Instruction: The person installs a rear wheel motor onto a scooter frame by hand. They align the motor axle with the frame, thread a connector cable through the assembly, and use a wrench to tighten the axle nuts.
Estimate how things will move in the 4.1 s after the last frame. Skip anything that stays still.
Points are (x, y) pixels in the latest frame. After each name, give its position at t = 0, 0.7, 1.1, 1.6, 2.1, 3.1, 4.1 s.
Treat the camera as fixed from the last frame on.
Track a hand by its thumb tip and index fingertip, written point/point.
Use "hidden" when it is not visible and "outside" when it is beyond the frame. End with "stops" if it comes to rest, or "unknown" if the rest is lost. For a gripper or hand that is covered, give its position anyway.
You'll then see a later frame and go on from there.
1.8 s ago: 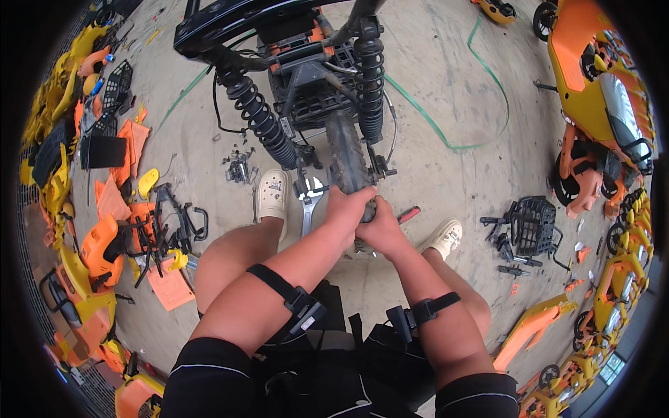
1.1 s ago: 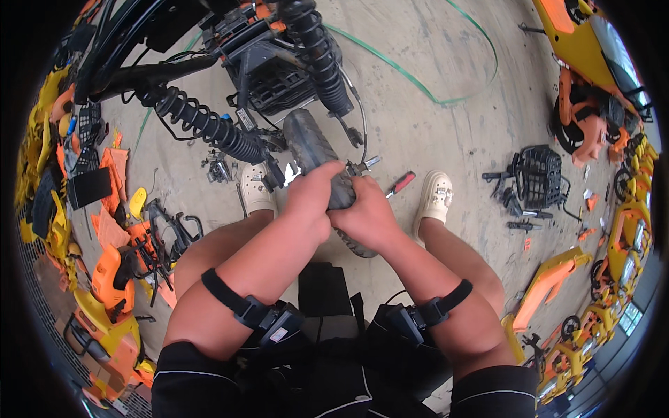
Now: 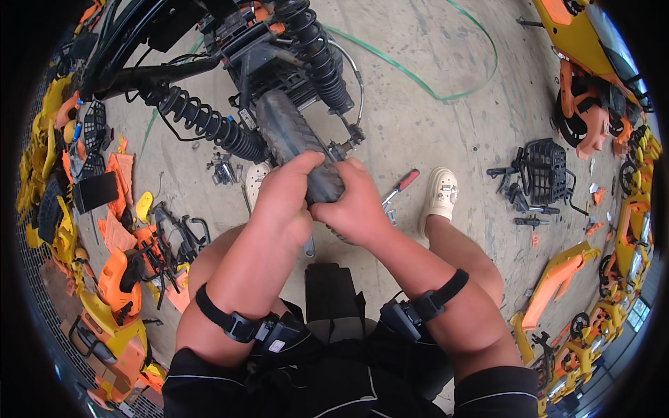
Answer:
black hub motor wheel with tire: (303, 155) (304, 143) (303, 134) (298, 131) (299, 128) (299, 133) (316, 156)
left hand: (315, 153)/(320, 154) (335, 152)/(327, 161) (334, 151)/(323, 155) (309, 141)/(318, 145) (306, 146)/(314, 144) (317, 145)/(315, 145) (299, 117)/(293, 122)
right hand: (318, 207)/(328, 175) (332, 198)/(348, 178) (322, 194)/(341, 174) (317, 191)/(330, 162) (305, 192)/(322, 164) (301, 190)/(322, 167) (415, 141)/(412, 149)

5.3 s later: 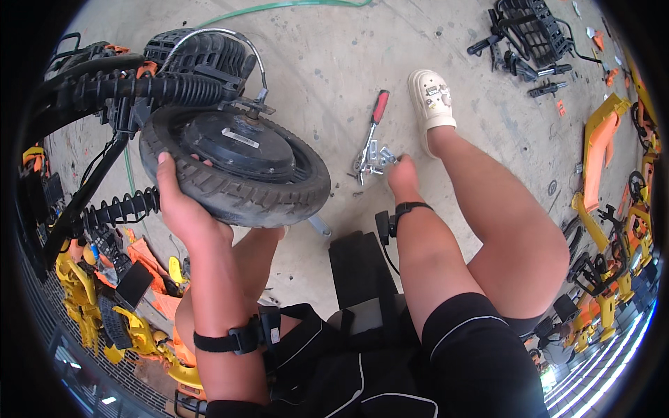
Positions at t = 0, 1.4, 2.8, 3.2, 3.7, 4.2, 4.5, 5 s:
small silver axle bracket: hidden (386, 145) (257, 86) (257, 86) (259, 84) (260, 95) (262, 100) (264, 105)
left hand: (164, 157)/(181, 153) (157, 157)/(173, 152) (150, 161)/(179, 153) (156, 166)/(185, 158) (166, 165)/(188, 165) (180, 172)/(204, 171) (180, 170)/(204, 169) (179, 165)/(202, 166)
right hand: (395, 165)/(401, 160) (381, 149)/(397, 148) (260, 90)/(260, 89) (265, 87)/(262, 87) (266, 91)/(265, 86) (271, 99)/(269, 91) (272, 105)/(271, 97) (274, 100)/(270, 103)

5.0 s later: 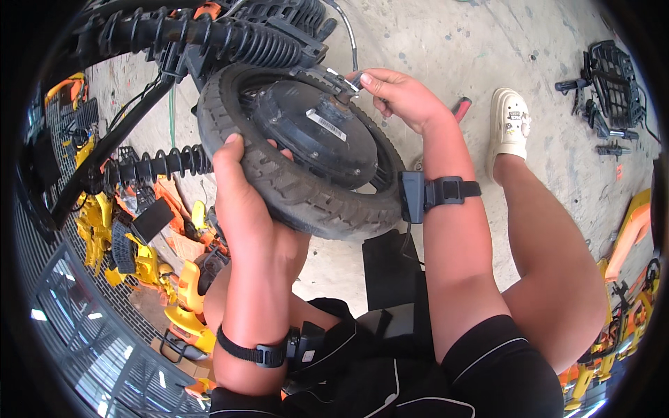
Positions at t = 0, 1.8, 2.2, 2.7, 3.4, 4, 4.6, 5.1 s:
black hub motor wheel with tire: (303, 146) (283, 142) (292, 141) (300, 128) (297, 142) (296, 150) (291, 136) (301, 143)
left hand: (234, 138)/(261, 142) (262, 93)/(283, 114) (262, 87)/(274, 111) (295, 79)/(266, 107) (175, 308)/(159, 283) (317, 215)/(315, 199) (384, 176)/(381, 176) (388, 161)/(379, 167)
right hand: (357, 80)/(349, 80) (329, 196)/(359, 131) (347, 160)/(368, 112) (354, 155)/(370, 107) (329, 176)/(347, 129) (324, 189)/(346, 137) (335, 196)/(347, 148) (335, 211)/(338, 161)

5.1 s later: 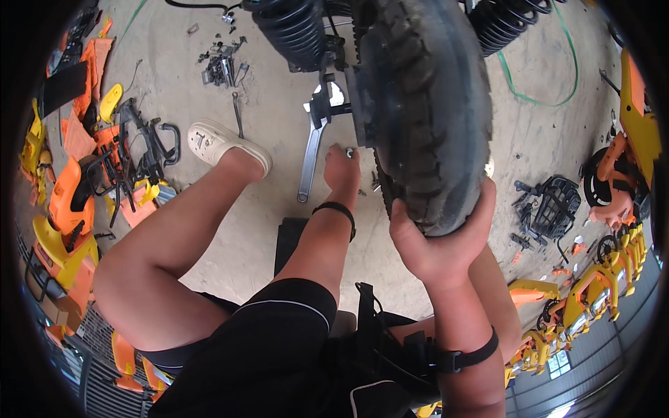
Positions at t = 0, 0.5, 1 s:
black hub motor wheel with tire: (420, 115) (418, 98) (417, 91)
silver axle nut: (349, 153) (345, 152) (278, 154)
left hand: (355, 152)/(342, 151) (354, 149)/(343, 149) (279, 129)/(284, 127)
right hand: (402, 205)/(461, 169) (401, 205)/(460, 172) (402, 182)/(450, 144)

